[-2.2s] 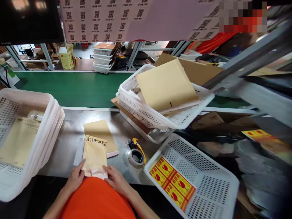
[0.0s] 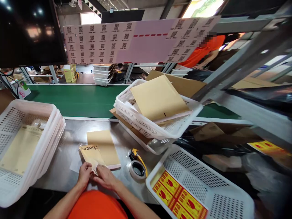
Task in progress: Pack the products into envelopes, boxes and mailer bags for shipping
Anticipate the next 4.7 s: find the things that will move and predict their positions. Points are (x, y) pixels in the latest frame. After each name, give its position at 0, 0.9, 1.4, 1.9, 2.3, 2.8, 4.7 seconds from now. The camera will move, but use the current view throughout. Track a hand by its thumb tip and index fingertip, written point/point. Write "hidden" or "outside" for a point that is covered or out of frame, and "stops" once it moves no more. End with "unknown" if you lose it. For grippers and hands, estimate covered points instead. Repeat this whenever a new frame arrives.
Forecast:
beige Sbeauty product packet: (92, 157) (95, 162) (86, 159) (85, 156) (87, 170) (86, 172) (5, 145)
right hand: (95, 177)/(96, 174) (94, 182)/(91, 175) (94, 180)/(91, 176) (95, 159)/(95, 157) (100, 168)/(105, 172) (90, 183)/(88, 169) (20, 160)/(11, 151)

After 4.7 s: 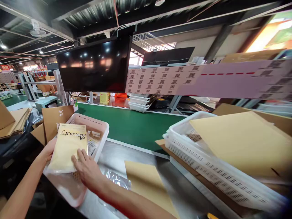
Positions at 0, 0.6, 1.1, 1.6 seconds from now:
right hand: (79, 167)/(73, 156) (84, 159)/(85, 154) unknown

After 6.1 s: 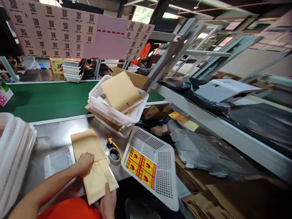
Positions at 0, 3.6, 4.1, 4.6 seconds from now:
kraft paper envelope: (88, 147) (77, 143) stops
clear plastic product bag: (59, 162) (88, 170) (88, 173) (88, 176)
left hand: (89, 170)/(93, 160) (77, 156)/(77, 157) (77, 162)/(78, 160) unknown
right hand: (108, 181)/(110, 177) (96, 163)/(94, 164) unknown

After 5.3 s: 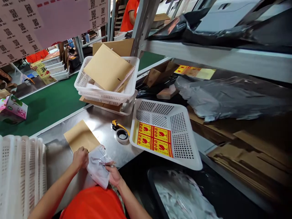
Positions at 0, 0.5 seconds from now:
left hand: (86, 154)/(86, 154) (85, 146)/(85, 147)

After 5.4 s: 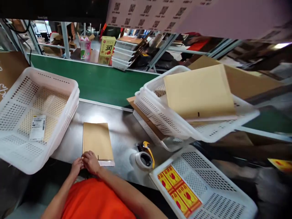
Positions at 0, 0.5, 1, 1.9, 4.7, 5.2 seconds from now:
kraft paper envelope: (98, 144) (95, 143) (94, 143) (94, 140) (95, 133) (95, 133)
white shipping label: (38, 128) (38, 128) (38, 128) (38, 128) (43, 126) (96, 153)
right hand: (83, 163)/(81, 161) (94, 171)/(92, 173) outside (107, 158)/(105, 159) (35, 116)/(35, 116) (98, 156)/(90, 143)

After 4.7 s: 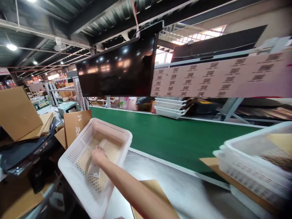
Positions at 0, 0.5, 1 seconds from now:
white shipping label: (94, 168) outside outside
right hand: (89, 155)/(93, 155) outside outside

